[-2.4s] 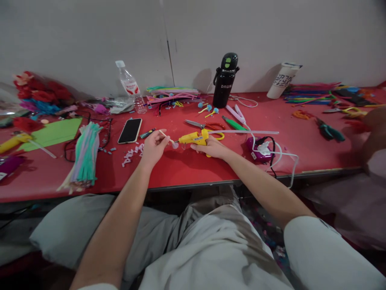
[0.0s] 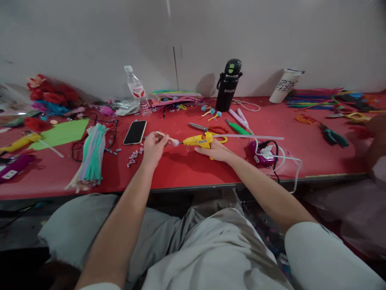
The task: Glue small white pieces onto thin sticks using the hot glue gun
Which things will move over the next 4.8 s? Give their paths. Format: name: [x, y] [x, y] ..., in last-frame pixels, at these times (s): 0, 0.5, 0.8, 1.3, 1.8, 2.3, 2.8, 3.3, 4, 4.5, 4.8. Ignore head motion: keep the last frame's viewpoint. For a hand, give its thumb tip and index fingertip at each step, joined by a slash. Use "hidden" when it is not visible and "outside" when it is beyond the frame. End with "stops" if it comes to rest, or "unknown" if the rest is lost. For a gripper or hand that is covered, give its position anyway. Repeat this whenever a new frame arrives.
thin stick with pale pink head: [171, 140] [154, 131] [147, 132] [142, 133] [142, 134] [176, 146] [182, 151] [182, 152] [178, 149] stops
small pinkish-white piece: hidden hidden hidden hidden hidden [196, 148] [184, 143] [184, 145] [184, 149] stops
left hand: [169, 136]/[164, 136] [151, 127]/[146, 128] [146, 127]/[140, 128] [141, 129]/[135, 128] [141, 129]/[135, 129] [176, 141]/[175, 141] [184, 146]/[184, 152] [183, 148]/[183, 152] [179, 145]/[179, 148] [179, 142]/[179, 145] [178, 142]/[179, 144]
right hand: [196, 149]/[193, 146] [205, 150]/[209, 143] [213, 152]/[218, 146] [153, 163]/[153, 161] [146, 160]/[147, 160] [199, 152]/[195, 150] [186, 144]/[185, 145] [184, 143]/[185, 146] [187, 148]/[187, 150] [186, 149]/[185, 151] [186, 151]/[184, 152]

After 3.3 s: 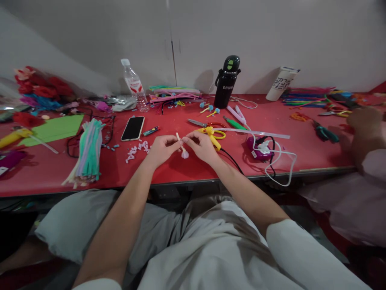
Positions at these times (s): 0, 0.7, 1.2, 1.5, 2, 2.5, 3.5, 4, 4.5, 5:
thin stick with pale pink head: [182, 147] [178, 144] [178, 143] [178, 143] [175, 139] [179, 140] stops
left hand: [183, 143]/[183, 147] [179, 139]/[179, 143] [179, 137]/[178, 140] [178, 137]/[178, 140] [175, 134]/[175, 137] [176, 136]/[178, 137] stops
right hand: [184, 138]/[185, 142] [188, 143]/[186, 145] [187, 144]/[185, 146] [186, 146]/[184, 147] [186, 147]/[182, 148] [183, 143]/[185, 143] [186, 142]/[187, 143] [183, 145]/[187, 145] stops

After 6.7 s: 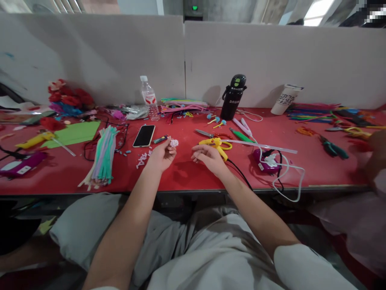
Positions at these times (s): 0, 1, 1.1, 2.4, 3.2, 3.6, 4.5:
yellow hot glue gun: [215, 144] [215, 144] [215, 144] [205, 144] [203, 146] stops
left hand: [171, 139]/[170, 141] [178, 140]/[179, 143] [178, 141]/[178, 143] [176, 141]/[174, 142] [176, 141]/[174, 134] stops
right hand: [195, 154]/[194, 151] [193, 158]/[192, 156] [196, 159]/[195, 159] [201, 150]/[202, 156] [201, 151]/[202, 159] [199, 154]/[203, 161] [200, 155]/[205, 162]

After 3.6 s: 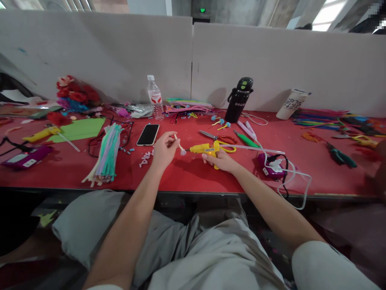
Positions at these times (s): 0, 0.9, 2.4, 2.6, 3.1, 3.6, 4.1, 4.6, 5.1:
yellow hot glue gun: [206, 149] [206, 149] [217, 145] [219, 146] stops
thin stick with pale pink head: [180, 147] [181, 147] [160, 134] [163, 135] [163, 136] [160, 136] [161, 137] [176, 147] [184, 151]
left hand: [180, 141]/[178, 135] [181, 140]/[177, 135] [156, 127]/[150, 123] [160, 129]/[155, 124] [160, 130]/[156, 126] [157, 131]/[152, 126] [158, 131]/[153, 127] [176, 140]/[173, 136] [184, 145]/[184, 139]
right hand: [204, 155]/[206, 163] [204, 156]/[209, 164] [212, 153]/[215, 151] [214, 155]/[220, 151] [192, 176]/[190, 177] [162, 160]/[161, 159] [163, 159]/[162, 159] [187, 148]/[185, 147] [188, 143]/[188, 146]

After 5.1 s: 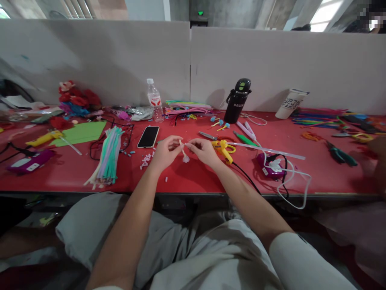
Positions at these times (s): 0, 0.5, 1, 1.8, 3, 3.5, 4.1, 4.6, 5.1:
small pinkish-white piece: [185, 145] [185, 148] [186, 146] [185, 154] [186, 154] hidden hidden hidden hidden
left hand: [184, 147]/[183, 141] [185, 148]/[185, 144] [180, 144]/[177, 138] [179, 144]/[173, 138] [180, 143]/[175, 135] [180, 144]/[176, 135] stops
right hand: [187, 145]/[188, 148] [188, 149]/[188, 151] [189, 148]/[189, 150] [190, 155]/[187, 156] stops

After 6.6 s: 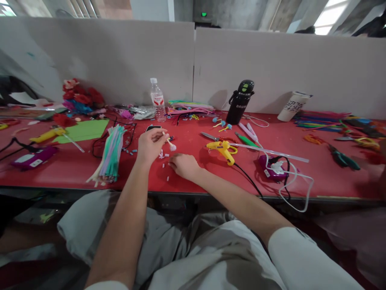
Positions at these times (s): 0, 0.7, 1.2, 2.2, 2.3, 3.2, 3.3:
yellow hot glue gun: [222, 147] [222, 147] [214, 147] [206, 152] stops
thin stick with pale pink head: [170, 143] [176, 147] [180, 150] stops
left hand: [169, 136]/[167, 132] [175, 139]/[173, 134] [181, 141]/[179, 138] stops
right hand: [171, 164]/[171, 163] [239, 164]/[235, 163] [208, 155]/[213, 153] [204, 160]/[205, 162] stops

